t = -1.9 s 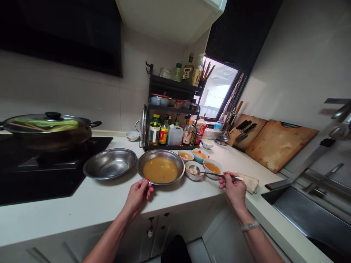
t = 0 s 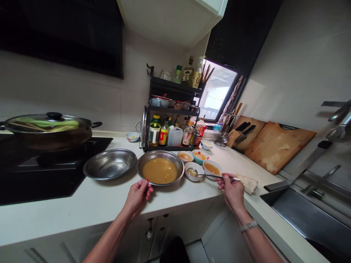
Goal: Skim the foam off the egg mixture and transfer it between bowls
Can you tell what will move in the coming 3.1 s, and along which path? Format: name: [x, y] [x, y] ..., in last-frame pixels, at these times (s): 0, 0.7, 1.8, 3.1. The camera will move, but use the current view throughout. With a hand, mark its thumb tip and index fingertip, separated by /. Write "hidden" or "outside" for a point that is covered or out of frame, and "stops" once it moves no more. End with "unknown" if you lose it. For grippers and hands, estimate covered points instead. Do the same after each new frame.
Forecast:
small metal ladle: [212, 175] [208, 165] [209, 176] [199, 166]
right hand: [222, 171]/[223, 174] [221, 162]/[222, 163] [216, 182]/[212, 179] [211, 165]/[210, 165]

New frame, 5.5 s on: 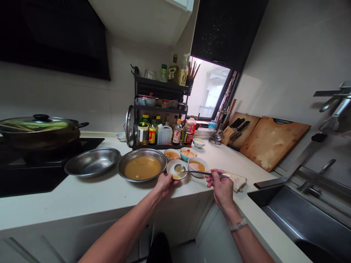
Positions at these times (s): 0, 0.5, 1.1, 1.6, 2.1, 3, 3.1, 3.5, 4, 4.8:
small metal ladle: [200, 172] [185, 161] [188, 163] [198, 179] [200, 173] [176, 162] [171, 163] [192, 160] [207, 171] [203, 162]
right hand: [212, 168]/[212, 170] [195, 156]/[195, 158] [198, 173]/[193, 169] [208, 183]/[204, 181] [213, 170]/[213, 171] [187, 163]/[187, 163] [181, 167]/[179, 165] [199, 168]/[197, 164] [214, 170]/[216, 171] [212, 158]/[215, 160]

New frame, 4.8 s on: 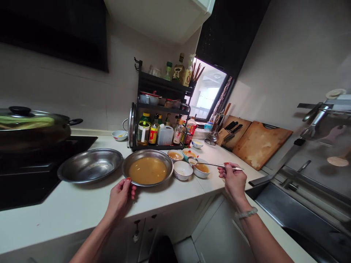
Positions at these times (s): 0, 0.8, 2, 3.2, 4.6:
small metal ladle: [214, 165] [202, 162] [212, 167] [217, 174] [201, 162]
right hand: [225, 162]/[226, 163] [209, 170]/[206, 166] [223, 164]/[224, 165] [227, 172]/[227, 174] [209, 172]/[206, 167]

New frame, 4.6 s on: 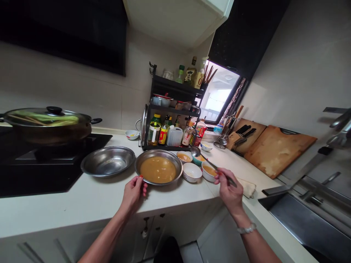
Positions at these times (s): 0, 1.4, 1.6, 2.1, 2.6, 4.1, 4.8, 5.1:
small metal ladle: [212, 165] [217, 167] [200, 166] [218, 164] [226, 178] [218, 165] [229, 177] [231, 175]
right hand: [220, 175]/[217, 170] [230, 165]/[231, 167] [213, 164]/[212, 165] [225, 172]/[223, 168] [237, 175]/[236, 177] [227, 171]/[224, 168] [240, 174]/[240, 176] [242, 173]/[243, 175]

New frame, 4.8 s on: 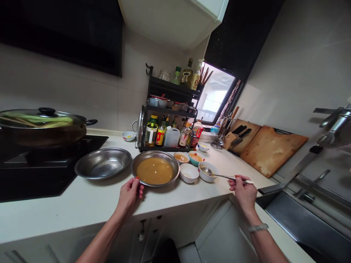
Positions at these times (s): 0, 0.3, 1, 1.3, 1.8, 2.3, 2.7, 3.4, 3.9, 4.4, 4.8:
small metal ladle: [225, 177] [227, 175] [195, 167] [191, 165] [226, 174] [226, 177] [228, 176] [207, 170] [194, 166] [225, 176] [226, 177]
right hand: [235, 174]/[235, 176] [238, 173]/[239, 174] [207, 166]/[206, 166] [200, 175]/[197, 170] [234, 173]/[233, 173] [236, 175]/[236, 177] [240, 174]/[241, 175] [220, 167]/[220, 168] [203, 174]/[200, 170] [232, 175]/[231, 176] [236, 174]/[236, 177]

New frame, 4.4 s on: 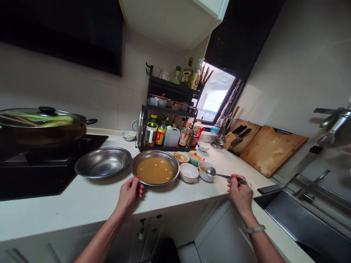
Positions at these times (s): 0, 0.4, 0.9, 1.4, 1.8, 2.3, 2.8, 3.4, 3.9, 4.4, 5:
small metal ladle: [225, 176] [226, 177] [227, 175] [209, 169] [188, 169] [208, 166] [229, 175] [226, 175] [224, 176] [225, 176] [213, 167]
right hand: [232, 175]/[231, 175] [235, 174]/[235, 176] [237, 173]/[238, 174] [221, 167]/[223, 168] [200, 169]/[198, 168] [220, 168]/[218, 167] [237, 173]/[237, 174] [235, 173]/[235, 175] [233, 173]/[232, 176] [234, 172]/[235, 175] [224, 164]/[226, 166]

